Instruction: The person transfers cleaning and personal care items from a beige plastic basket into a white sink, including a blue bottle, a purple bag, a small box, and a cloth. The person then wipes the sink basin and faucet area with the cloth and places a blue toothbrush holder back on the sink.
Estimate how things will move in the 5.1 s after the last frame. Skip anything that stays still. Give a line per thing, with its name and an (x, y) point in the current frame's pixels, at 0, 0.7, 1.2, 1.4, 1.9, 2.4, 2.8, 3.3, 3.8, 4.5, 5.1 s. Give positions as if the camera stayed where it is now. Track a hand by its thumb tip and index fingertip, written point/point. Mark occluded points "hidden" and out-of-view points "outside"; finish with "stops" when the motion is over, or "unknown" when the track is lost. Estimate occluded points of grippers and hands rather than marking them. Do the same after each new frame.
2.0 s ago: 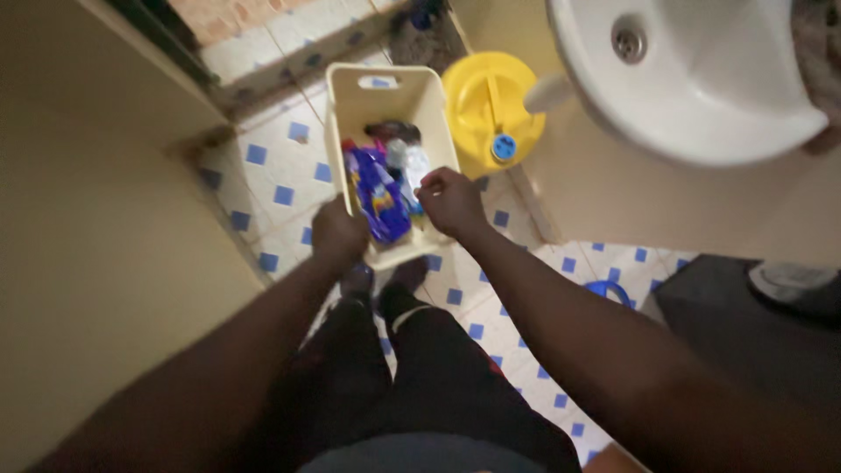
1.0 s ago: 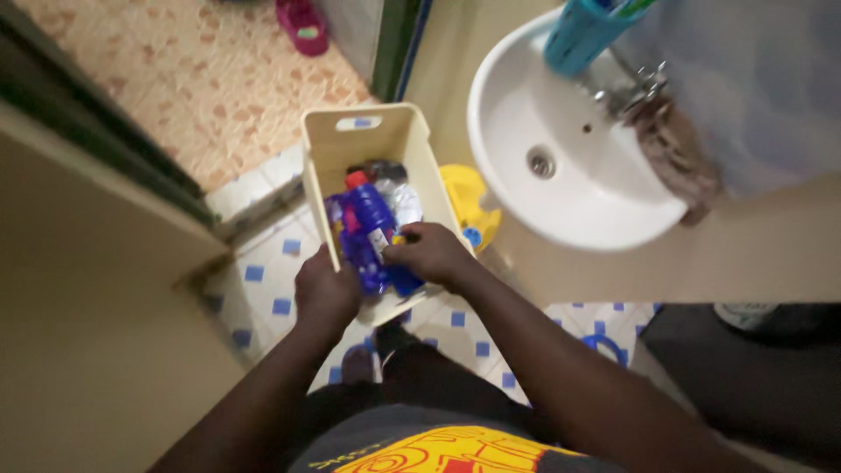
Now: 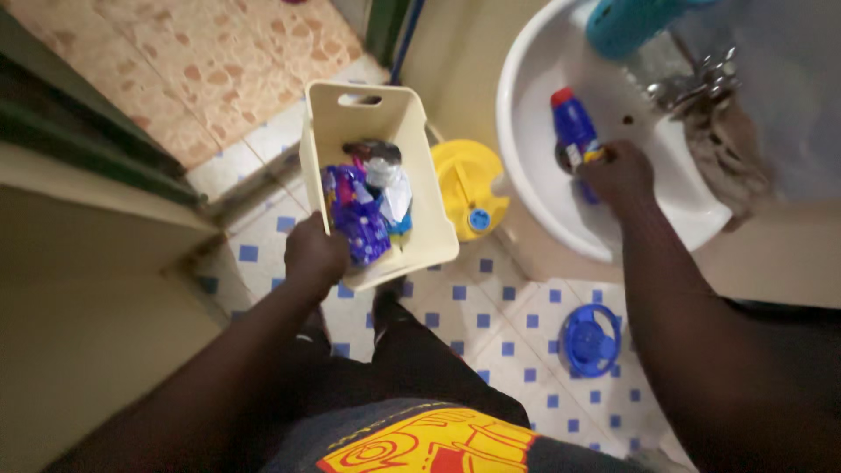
beige plastic basket: (376, 184) (383, 213) (390, 204) (401, 195) (408, 188) (411, 195) (408, 221) (406, 202) (406, 190) (395, 193) (374, 202)
blue bottle with red cap: (577, 142) (582, 125) stops
small dark bottle with pale cap: (378, 172) (382, 203) (490, 152) (568, 137) (561, 156) stops
black and orange packet: (372, 151) (372, 151) (372, 151) (372, 151) (372, 151) (372, 151) (397, 170) (551, 112) (545, 150) (557, 169) (557, 169)
crumpled white and blue wrappers: (397, 204) (397, 204) (397, 204) (397, 204) (397, 204) (397, 204) (397, 204) (397, 204) (397, 204) (404, 184) (395, 183)
left hand: (335, 234)/(333, 227) (348, 263)/(340, 257) (345, 251)/(339, 240) (350, 241)/(347, 234) (351, 225)/(350, 220) (355, 232)/(356, 226) (344, 259)/(342, 248) (345, 237)/(347, 224) (349, 229)/(352, 222) (343, 241)/(336, 232) (330, 242)/(324, 234)
right hand: (579, 173)/(601, 156) (372, 216)/(392, 193) (481, 157)/(502, 128) (550, 139)/(578, 125) (545, 167)/(567, 148) (427, 197)/(431, 191) (394, 173)/(401, 165) (563, 138)/(572, 121) (554, 168)/(562, 164) (393, 214)/(423, 211) (402, 211)/(419, 205)

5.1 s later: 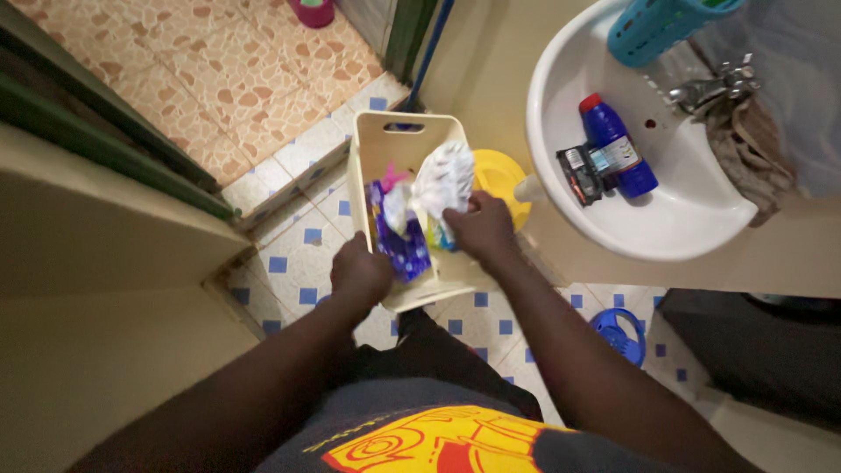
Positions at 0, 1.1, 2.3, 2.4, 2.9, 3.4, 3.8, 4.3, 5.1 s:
beige plastic basket: (418, 210) (407, 210) (445, 207) (457, 210) (471, 209) (448, 198) (444, 193) stops
crumpled white and blue wrappers: (440, 191) (484, 201) (503, 207) stops
purple detergent bag: (398, 234) (398, 234) (398, 234) (398, 234) (398, 234) (452, 176) (528, 172) (675, 157) (666, 148)
left hand: (379, 250)/(371, 242) (374, 254)/(369, 238) (398, 246)/(398, 225) (406, 242)/(409, 218) (421, 244)/(420, 231) (398, 246)/(401, 220) (398, 241)/(401, 223) stops
right hand: (446, 218)/(459, 211) (489, 204)/(479, 205) (509, 248)/(501, 253) (529, 243)/(521, 247) (569, 229)/(554, 228) (434, 214)/(450, 203) (544, 192)/(542, 186) (698, 159)/(691, 148) (598, 156)/(615, 140)

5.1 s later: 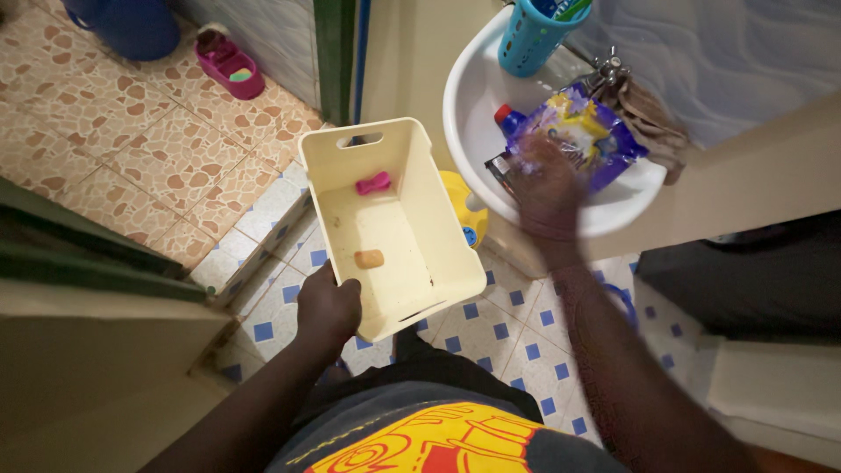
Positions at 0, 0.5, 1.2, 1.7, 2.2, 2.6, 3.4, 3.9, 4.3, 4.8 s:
beige plastic basket: (389, 226) (400, 248) (408, 265) (384, 251) (379, 242) (381, 239) (425, 270) (411, 267) (356, 237) (313, 196)
small orange soap piece: (369, 259) (366, 274) (387, 236) (406, 203) (488, 166) (497, 203) stops
small pink plastic piece: (373, 184) (373, 184) (377, 216) (388, 195) (474, 163) (500, 183) stops
brown cloth: (653, 125) (653, 125) (653, 125) (653, 125) (653, 125) (653, 125) (642, 109) (662, 125) (685, 153) (685, 153)
left hand: (353, 284)/(353, 267) (356, 306)/(356, 280) (362, 313)/(359, 299) (345, 300)/(338, 291) (344, 289)/(342, 290) (346, 286)/(346, 289) (400, 319)/(393, 323) (390, 323)/(386, 325) (342, 305)/(343, 300) (292, 260)/(289, 262)
right hand: (515, 167)/(523, 150) (369, 276)/(368, 264) (403, 216)/(396, 206) (404, 210)/(415, 195) (482, 169)/(487, 158) (546, 188)/(551, 184) (643, 137)/(659, 123) (694, 106)/(705, 101) (416, 208)/(414, 209) (413, 148)/(413, 141)

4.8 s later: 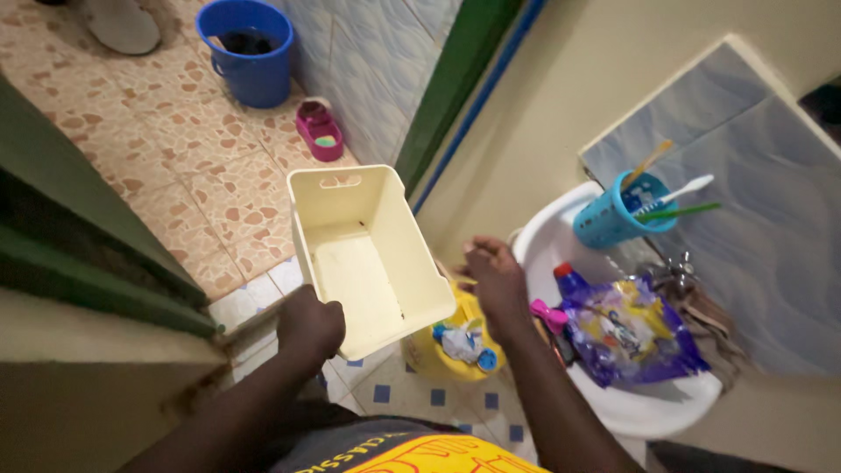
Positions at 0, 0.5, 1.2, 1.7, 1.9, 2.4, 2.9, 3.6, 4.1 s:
beige plastic basket: (369, 258) (413, 302) (429, 364) (412, 364) (388, 356) (368, 356) (369, 356) (405, 361) (413, 370)
brown cloth: (710, 328) (710, 328) (669, 286) (654, 282) (670, 308) (710, 292) (690, 314) (460, 390) (427, 359)
left hand: (330, 306)/(325, 307) (369, 333)/(360, 333) (390, 405)/(373, 406) (373, 409)/(362, 405) (352, 408)/(346, 408) (328, 409)/(321, 408) (327, 408)/(321, 407) (367, 412)/(366, 398) (363, 421)/(357, 408)
right hand: (470, 246)/(470, 241) (578, 298)/(574, 292) (689, 317)/(695, 307) (664, 296)/(677, 304) (688, 309)/(694, 324) (706, 288)/(717, 282) (696, 293)/(707, 294) (501, 371)/(484, 360) (421, 369)/(426, 365)

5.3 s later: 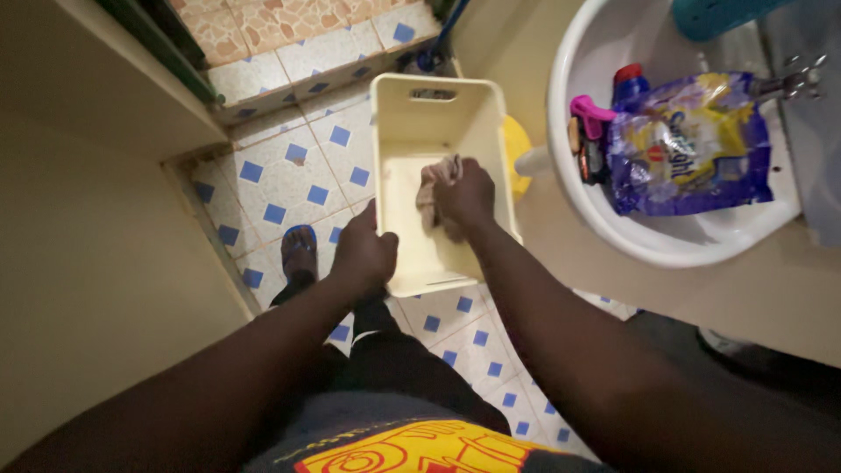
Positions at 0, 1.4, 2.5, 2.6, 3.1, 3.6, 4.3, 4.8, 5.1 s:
beige plastic basket: (440, 184) (438, 158) (461, 182) (458, 178) (440, 173) (443, 172) (434, 174) (440, 159) (438, 158)
brown cloth: (439, 192) (423, 215) (429, 170) (422, 176) (427, 230) (439, 233) (436, 214) (425, 238) (416, 234)
left hand: (390, 237)/(388, 200) (395, 195)/(389, 165) (408, 227)/(409, 189) (408, 225)/(408, 187) (394, 211)/(392, 179) (388, 204)/(389, 166) (383, 201)/(392, 163) (384, 187)/(394, 143) (383, 195)/(387, 150)
right hand: (433, 176)/(455, 170) (418, 215)/(414, 195) (433, 150)/(441, 139) (418, 155)/(423, 142) (396, 230)/(379, 216) (433, 226)/(431, 218) (426, 218)/(439, 196) (427, 235)/(423, 234) (407, 224)/(397, 226)

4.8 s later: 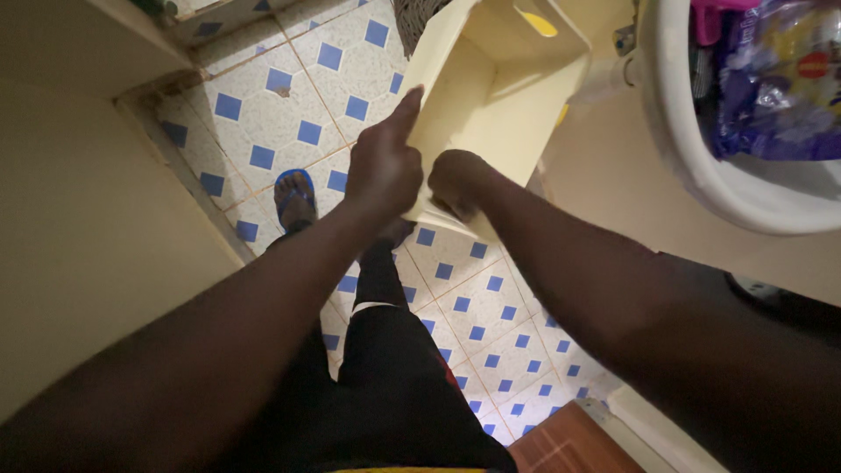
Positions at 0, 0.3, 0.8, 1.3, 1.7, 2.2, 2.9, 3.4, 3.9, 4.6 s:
beige plastic basket: (489, 112) (485, 110) (368, 101) (365, 116) (366, 90) (411, 86) (404, 129) (446, 118) (398, 102) (418, 54)
brown cloth: (449, 206) (437, 200) (375, 144) (410, 79) (478, 115) (504, 115) (385, 188) (406, 144) (513, 118) (507, 115)
left hand: (404, 152)/(421, 84) (403, 162)/(409, 94) (349, 142)/(338, 112) (269, 63)/(270, 91) (210, 17)/(176, 59) outside/(260, 9) (329, 155)/(325, 144) (405, 120)/(381, 115) (355, 111)/(345, 104) (376, 66)/(363, 53)
right hand: (453, 204)/(446, 201) (426, 187)/(413, 188) (378, 138)/(365, 136) (384, 55)/(393, 75) (498, 37)/(451, 42) (544, 35)/(500, 29) (393, 200)/(385, 186) (393, 151)/(416, 109) (518, 93)/(535, 91) (491, 100)/(509, 80)

